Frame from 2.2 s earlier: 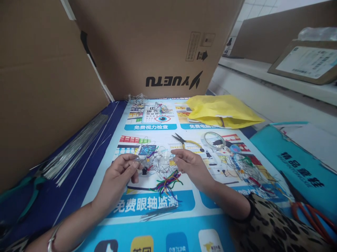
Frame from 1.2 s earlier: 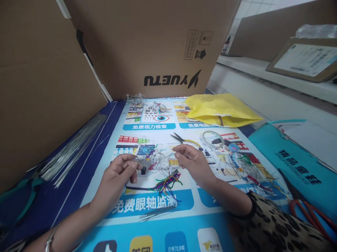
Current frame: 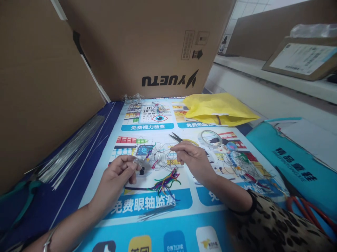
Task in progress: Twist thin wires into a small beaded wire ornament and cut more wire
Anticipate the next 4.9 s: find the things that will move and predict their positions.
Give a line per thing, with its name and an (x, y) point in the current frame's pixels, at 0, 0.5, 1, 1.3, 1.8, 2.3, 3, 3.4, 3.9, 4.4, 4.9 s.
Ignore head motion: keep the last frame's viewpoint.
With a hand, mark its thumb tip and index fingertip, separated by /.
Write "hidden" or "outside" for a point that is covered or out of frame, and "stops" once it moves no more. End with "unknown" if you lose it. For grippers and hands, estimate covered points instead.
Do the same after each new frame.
left hand: (136, 164)/(135, 159) (136, 164)/(136, 160) (137, 164)/(136, 160) (138, 164)/(136, 160) (137, 163)/(136, 160) (138, 163)/(136, 160) (137, 164)/(136, 161) (138, 164)/(136, 161) (138, 163)/(139, 162) (131, 157)/(131, 157) (130, 157)/(129, 158)
right hand: (179, 151)/(171, 151) (178, 149)/(172, 149) (177, 150)/(172, 149) (176, 150)/(172, 150) (176, 150)/(173, 149) (174, 154)/(173, 150) (175, 154)/(173, 152) (175, 154)/(171, 151) (170, 156)/(169, 149) (171, 150)/(168, 143) (174, 151)/(169, 144)

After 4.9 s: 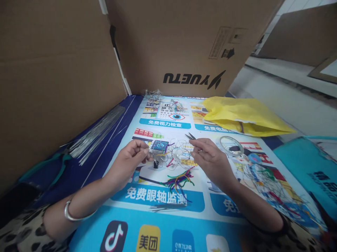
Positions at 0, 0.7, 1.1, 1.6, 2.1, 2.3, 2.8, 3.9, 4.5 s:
left hand: (149, 149)/(147, 150) (147, 151)/(148, 152) (154, 158)/(157, 150) (151, 158)/(155, 155) (150, 162)/(157, 159) (154, 162)/(158, 159) (154, 162)/(159, 160) (158, 160)/(161, 163) (157, 159)/(159, 157)
right hand: (193, 151)/(188, 143) (191, 153)/(189, 145) (191, 153)/(188, 146) (191, 156)/(188, 152) (192, 157)/(189, 148) (192, 156)/(189, 149) (191, 155)/(189, 148) (195, 154)/(188, 154) (192, 154)/(190, 151)

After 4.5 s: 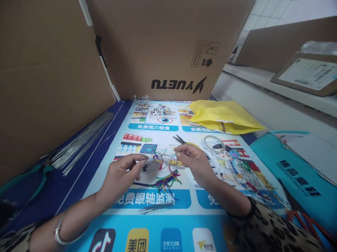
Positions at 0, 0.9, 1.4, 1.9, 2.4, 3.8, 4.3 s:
right hand: (176, 154)/(175, 151) (179, 153)/(178, 152) (177, 155)/(176, 152) (177, 155)/(176, 152) (179, 152)/(177, 151) (177, 162)/(169, 159) (179, 161)/(170, 158)

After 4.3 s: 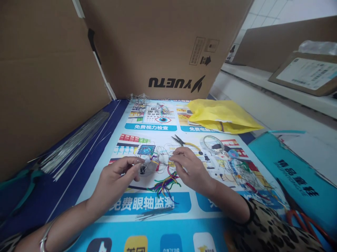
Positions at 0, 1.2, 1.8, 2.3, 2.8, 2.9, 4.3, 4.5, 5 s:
silver wire ornament with coloured bits: (157, 157) (158, 158) (158, 151) (153, 141) (152, 145) (152, 145) (155, 146) stops
left hand: (139, 166)/(141, 163) (140, 166)/(141, 165) (142, 164)/(144, 167) (156, 152)/(158, 151) (155, 155)/(157, 160) (155, 155)/(156, 161) (152, 152)/(149, 161) stops
right hand: (178, 163)/(169, 160) (176, 163)/(172, 162) (173, 158)/(170, 158) (164, 151)/(162, 152) (163, 163)/(156, 160) (163, 165)/(155, 162) (165, 178)/(164, 171) (166, 177)/(167, 179) (171, 166)/(173, 171)

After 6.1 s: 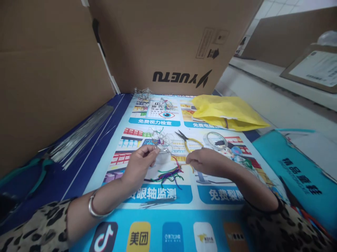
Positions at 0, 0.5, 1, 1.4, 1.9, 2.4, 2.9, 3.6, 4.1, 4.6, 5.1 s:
short yellow wire piece: (192, 169) (177, 160) (173, 162) (167, 164) (159, 166) (150, 169) (158, 165) (169, 158) (170, 158) (170, 157) (162, 154)
left hand: (159, 150)/(158, 155) (160, 150)/(158, 154) (160, 150)/(158, 155) (159, 149)/(158, 155) (158, 149)/(156, 153) (153, 145)/(151, 150) (156, 147)/(154, 150) (155, 146)/(153, 150) (160, 150)/(157, 153) stops
right hand: (194, 162)/(190, 168) (181, 158)/(183, 160) (177, 163)/(178, 167) (162, 170)/(160, 176) (157, 175)/(151, 173) (170, 161)/(172, 168) (157, 168)/(153, 169) (173, 158)/(172, 160) (161, 163)/(159, 168) (174, 155)/(177, 159) (167, 154)/(165, 157)

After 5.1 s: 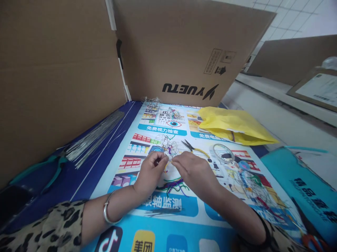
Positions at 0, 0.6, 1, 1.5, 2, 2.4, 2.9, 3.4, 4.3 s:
left hand: (168, 157)/(167, 161) (169, 160)/(169, 166) (168, 160)/(170, 163) (169, 162)/(169, 166) (169, 165)/(169, 170) (169, 167)/(174, 170) (168, 166)/(173, 169) (172, 166)/(174, 171) (170, 161)/(167, 166)

